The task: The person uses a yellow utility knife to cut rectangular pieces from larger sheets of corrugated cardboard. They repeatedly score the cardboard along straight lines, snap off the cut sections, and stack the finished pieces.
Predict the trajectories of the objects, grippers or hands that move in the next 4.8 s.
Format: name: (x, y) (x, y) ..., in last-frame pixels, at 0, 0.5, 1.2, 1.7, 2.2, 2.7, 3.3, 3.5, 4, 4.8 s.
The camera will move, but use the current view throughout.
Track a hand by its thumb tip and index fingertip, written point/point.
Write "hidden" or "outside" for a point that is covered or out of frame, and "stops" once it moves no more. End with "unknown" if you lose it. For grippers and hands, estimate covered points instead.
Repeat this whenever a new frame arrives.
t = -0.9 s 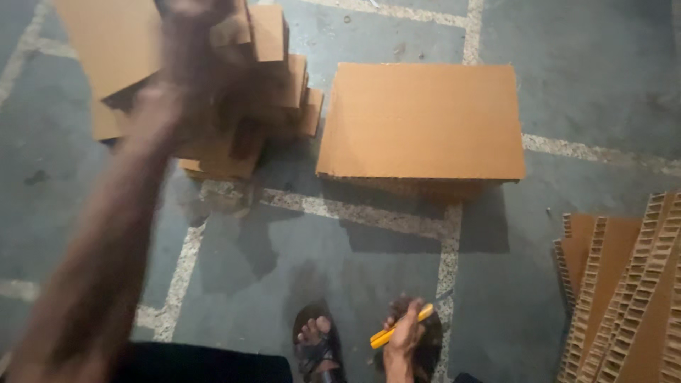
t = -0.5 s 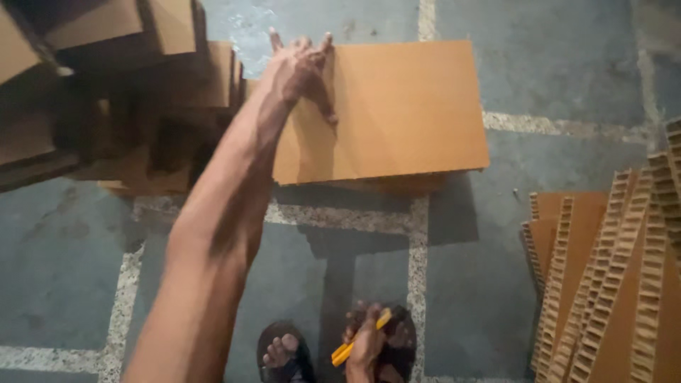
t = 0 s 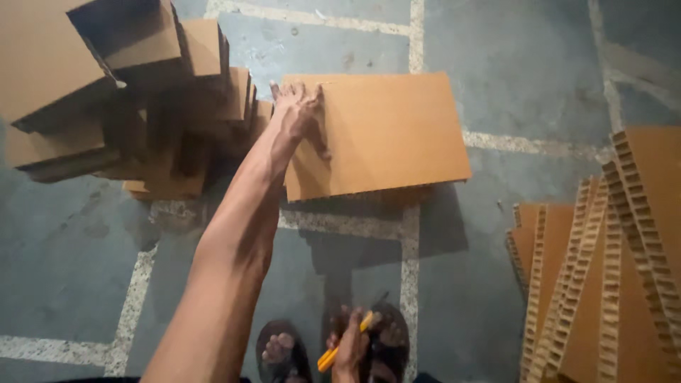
yellow utility knife: (346, 340) (343, 337) (343, 286) (341, 275) (345, 272) (344, 253) (342, 293) (340, 297) (348, 323) (430, 229)
brown honeycomb cardboard sheet: (372, 135) (384, 175) (368, 285) (369, 281) (373, 281) (372, 280) (363, 276) (361, 276) (360, 278) (375, 264)
left hand: (324, 158)/(312, 80) (315, 174)/(305, 138) (304, 241)/(316, 224) (314, 248)/(315, 224) (318, 249)/(320, 224) (314, 246)/(315, 223) (311, 245)/(311, 222) (311, 250)/(309, 225) (303, 239)/(307, 222) (282, 234)/(215, 199)
right hand: (358, 308)/(342, 307) (347, 305)/(342, 308) (333, 291)/(341, 270) (333, 280)/(341, 269) (337, 278)/(346, 272) (333, 264)/(345, 265) (333, 307)/(344, 306) (333, 310)/(338, 314) (342, 329)/(350, 331) (427, 261)/(430, 230)

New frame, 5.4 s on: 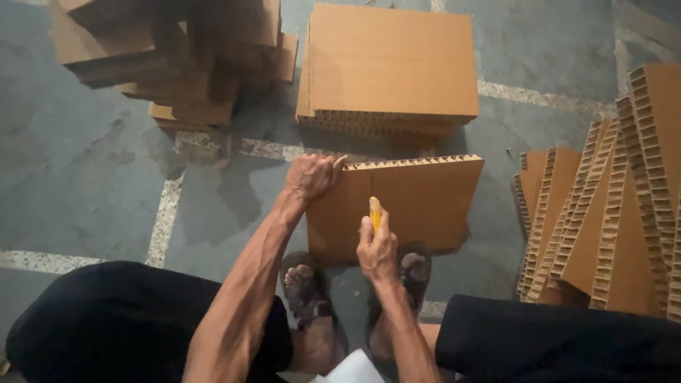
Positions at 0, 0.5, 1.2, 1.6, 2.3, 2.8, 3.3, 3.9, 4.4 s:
yellow utility knife: (376, 216) (372, 212) (371, 199) (372, 233) (446, 204) (370, 207) (366, 201) (365, 195) (365, 240)
brown honeycomb cardboard sheet: (392, 210) (391, 211) (392, 210) (396, 203) (390, 141) (357, 175) stops
left hand: (344, 161)/(331, 175) (343, 161)/(329, 174) (343, 160)/(330, 176) (367, 168)/(346, 163) (336, 160)/(335, 153) (304, 141)/(302, 158) (302, 138)/(305, 157) (304, 140)/(307, 160) (302, 139)/(305, 153)
right hand: (368, 220)/(376, 203) (364, 212)/(371, 197) (364, 208)/(371, 209) (365, 238)/(370, 241) (421, 197)/(435, 194) (363, 207)/(369, 195) (361, 206)/(364, 192) (359, 200)/(364, 199) (362, 245)/(364, 242)

